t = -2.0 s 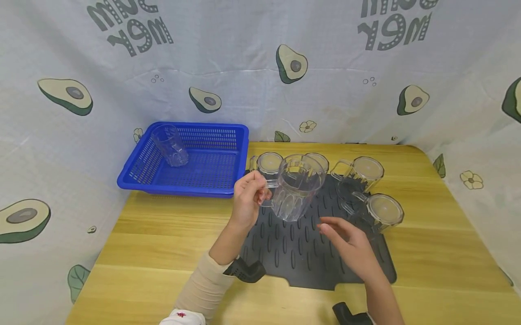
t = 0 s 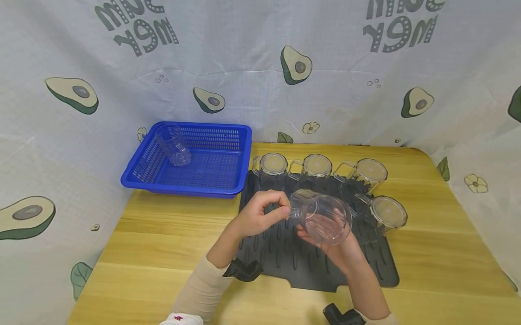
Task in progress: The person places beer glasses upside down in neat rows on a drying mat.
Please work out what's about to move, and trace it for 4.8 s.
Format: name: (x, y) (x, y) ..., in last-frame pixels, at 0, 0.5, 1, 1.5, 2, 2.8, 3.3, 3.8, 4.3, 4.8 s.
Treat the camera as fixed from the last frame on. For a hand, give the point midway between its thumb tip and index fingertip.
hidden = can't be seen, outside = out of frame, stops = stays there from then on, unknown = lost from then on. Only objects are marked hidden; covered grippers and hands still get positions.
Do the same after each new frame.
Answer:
clear beer glass with handle: (319, 217) (317, 234) (315, 244) (315, 244) (311, 247) (311, 247) (313, 241) (315, 234) (319, 227) (322, 220)
left hand: (298, 214) (295, 237) (296, 246) (303, 221) (303, 216) (298, 220) (299, 217) (304, 212) (309, 206) (313, 202)

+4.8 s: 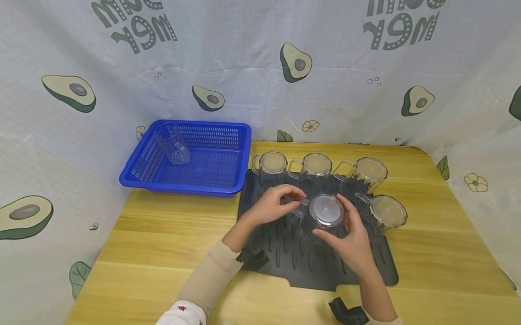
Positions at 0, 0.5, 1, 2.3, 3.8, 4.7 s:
left hand: (313, 201) (315, 199) (316, 199) (307, 200) (264, 195) (194, 159)
right hand: (338, 214) (338, 212) (339, 211) (338, 217) (353, 245) (372, 257)

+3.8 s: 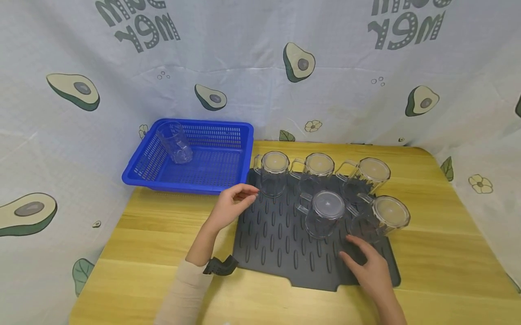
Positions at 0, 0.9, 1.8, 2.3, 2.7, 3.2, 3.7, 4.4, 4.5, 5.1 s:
clear beer glass with handle: (175, 144) (175, 144) (175, 144) (176, 143) (178, 147) (181, 151) (184, 152) (189, 158) (189, 157) (197, 148)
left hand: (265, 195) (197, 158) (193, 150) (198, 151) (191, 150) (184, 148) stops
right hand: (355, 246) (374, 258) (375, 261) unknown

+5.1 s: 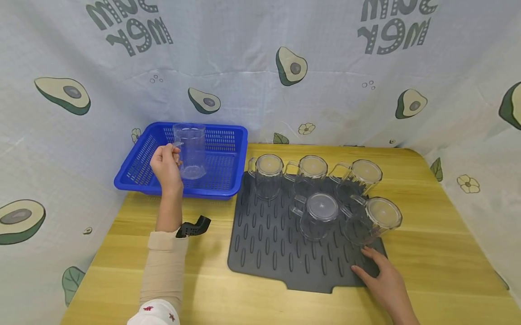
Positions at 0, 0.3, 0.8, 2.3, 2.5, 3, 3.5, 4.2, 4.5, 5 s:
clear beer glass with handle: (190, 152) (197, 149) (214, 156) (251, 182) (253, 185) (261, 189) (263, 191) (265, 194) (267, 196) (272, 198)
left hand: (180, 149) (183, 151) (193, 163) (227, 187) (231, 189) (238, 192) (239, 195) (239, 197) (243, 198) (250, 200)
right hand: (369, 261) (369, 261) (369, 261) (367, 260) (367, 259) (363, 253) (332, 233) (293, 213) (292, 210) (293, 208)

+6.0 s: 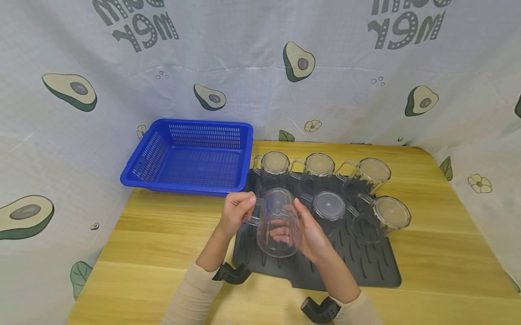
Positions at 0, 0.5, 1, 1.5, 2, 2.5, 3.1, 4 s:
left hand: (258, 209) (262, 214) (265, 195) (263, 188) (269, 199) (269, 205) stops

